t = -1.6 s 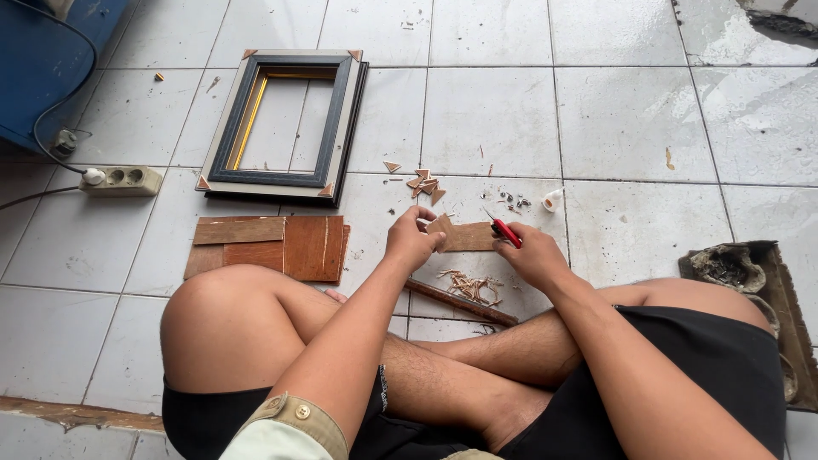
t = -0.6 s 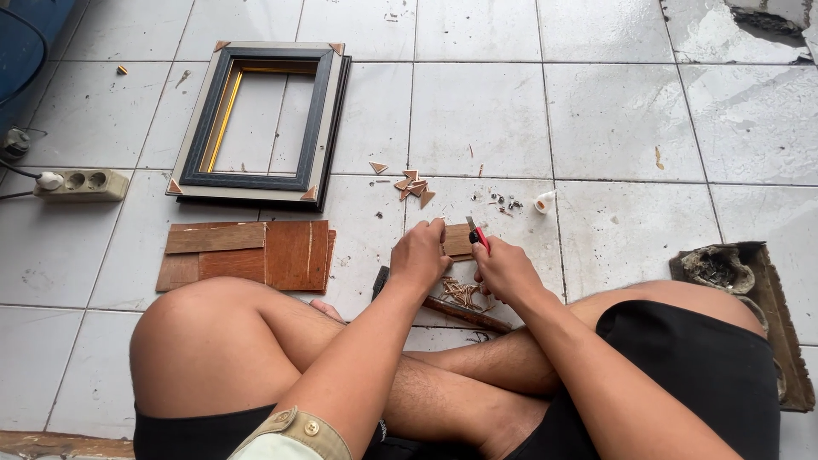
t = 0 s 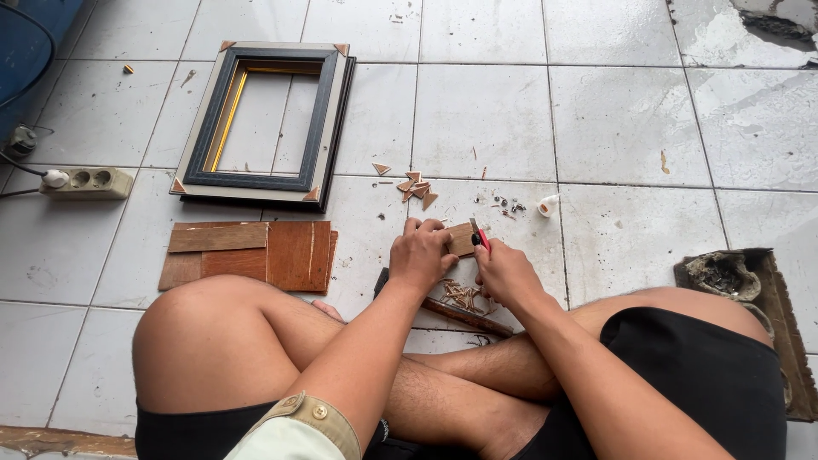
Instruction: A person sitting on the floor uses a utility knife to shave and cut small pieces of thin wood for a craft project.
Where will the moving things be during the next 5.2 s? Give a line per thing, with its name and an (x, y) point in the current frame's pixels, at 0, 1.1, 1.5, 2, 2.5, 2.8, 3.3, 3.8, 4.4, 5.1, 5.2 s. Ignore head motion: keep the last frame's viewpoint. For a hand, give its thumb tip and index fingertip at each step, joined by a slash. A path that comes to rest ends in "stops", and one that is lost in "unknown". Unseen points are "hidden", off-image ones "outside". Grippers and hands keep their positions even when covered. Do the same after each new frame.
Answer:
red utility knife: (481, 238) (464, 248) (473, 284) (499, 242) (495, 235) (491, 238) (467, 239) (453, 241) (455, 245) (470, 274) (472, 275)
left hand: (449, 258)/(447, 242) (448, 255)/(444, 242) (450, 255)/(446, 241) (461, 260)/(456, 225) (436, 235)/(438, 236) (452, 265)/(449, 260) (445, 264)/(442, 251) stops
right hand: (483, 250)/(479, 263) (465, 263)/(475, 277) (473, 298)/(485, 312) (487, 258)/(486, 268) (484, 248)/(483, 254) (480, 250)/(481, 257) (467, 248)/(474, 263) (457, 250)/(466, 263) (457, 255)/(471, 272) (472, 283)/(488, 301) (476, 283)/(488, 301)

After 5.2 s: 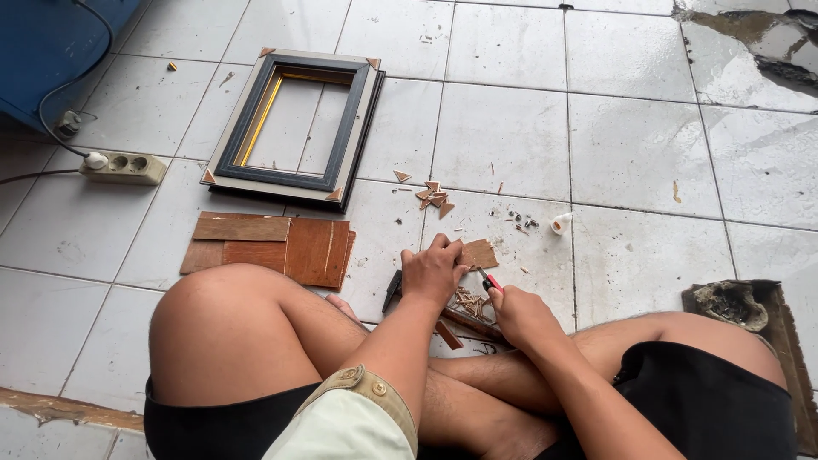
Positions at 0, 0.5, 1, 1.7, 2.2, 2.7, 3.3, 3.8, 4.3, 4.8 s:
red utility knife: (491, 282) (512, 248) (509, 248) (506, 254) (515, 248) (505, 246) (484, 257) (487, 267) (499, 267) (500, 234)
small thin wood piece: (463, 259) (472, 246) (475, 255) (475, 255) (475, 255) (474, 250) (472, 251) (472, 254) (472, 255) (485, 240)
reddish-brown wood offcut: (449, 335) (449, 335) (449, 335) (473, 355) hidden hidden hidden hidden hidden hidden
left hand: (461, 269)/(456, 262) (479, 261)/(468, 234) (470, 263)/(459, 261) (448, 320)/(446, 320) (413, 255)/(401, 244) (462, 259)/(464, 250) (466, 259)/(461, 258) (467, 259)/(462, 258) (462, 261)/(458, 260) (475, 247)/(482, 242)
right hand: (495, 290)/(505, 310) (502, 261)/(504, 272) (499, 262)/(499, 274) (500, 272)/(505, 278) (509, 266)/(512, 265) (497, 263)/(502, 263) (485, 264)/(493, 282) (487, 276)/(494, 295) (498, 278)/(499, 303) (488, 253)/(488, 242)

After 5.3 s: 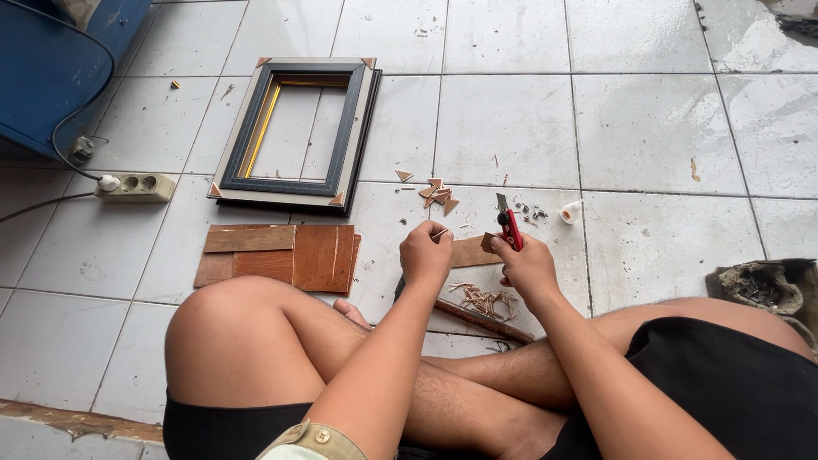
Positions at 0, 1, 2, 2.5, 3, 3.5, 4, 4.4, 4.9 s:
red utility knife: (509, 225) (525, 224) (488, 260) (502, 247) (492, 252) (489, 254) (493, 250) (510, 252) (509, 253)
long thin wood strip: (468, 253) (468, 253) (468, 253) (468, 253) (468, 253) (468, 253) (468, 253) (468, 253) (485, 251)
small thin wood piece: (440, 234) (476, 236) (471, 247) (472, 240) (474, 245) (475, 245) (469, 240) (476, 245) (484, 251)
left hand: (446, 238)/(448, 237) (474, 238)/(478, 230) (470, 252)/(470, 248) (470, 248)/(475, 242) (468, 253)/(467, 251) (468, 250)/(465, 250) (468, 247)/(466, 245) (474, 255)/(476, 249) (473, 257)/(474, 252)
right hand: (496, 242)/(495, 242) (496, 234)/(504, 231) (489, 268)/(500, 300) (509, 254)/(499, 283) (496, 259)/(492, 290) (490, 258)/(496, 291) (498, 258)/(492, 289) (512, 260)/(499, 278) (510, 261)/(500, 280)

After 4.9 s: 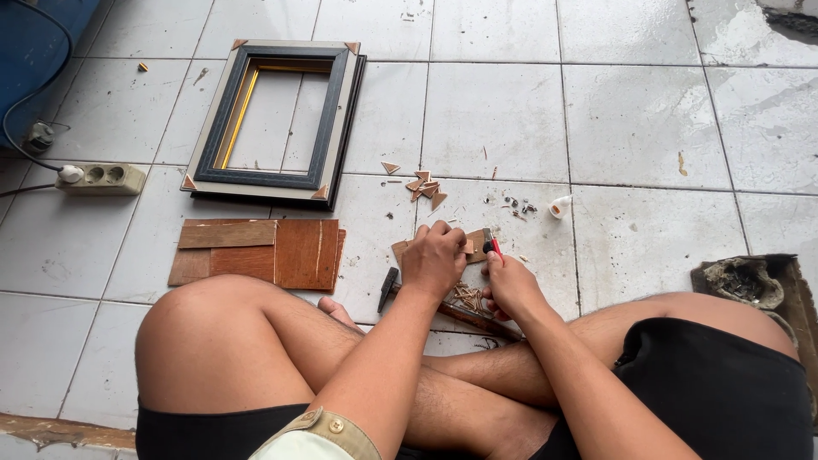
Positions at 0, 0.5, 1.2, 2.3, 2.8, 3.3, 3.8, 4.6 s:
red utility knife: (493, 248) (491, 248) (492, 247) (490, 245) (475, 249) (473, 250) (472, 249) (477, 263)
right hand: (494, 256)/(484, 276) (492, 258)/(483, 277) (493, 256)/(484, 276) (489, 257)/(487, 274) (480, 256)/(482, 279) (475, 259)/(484, 280) (472, 257)/(482, 281) (477, 268)/(490, 293)

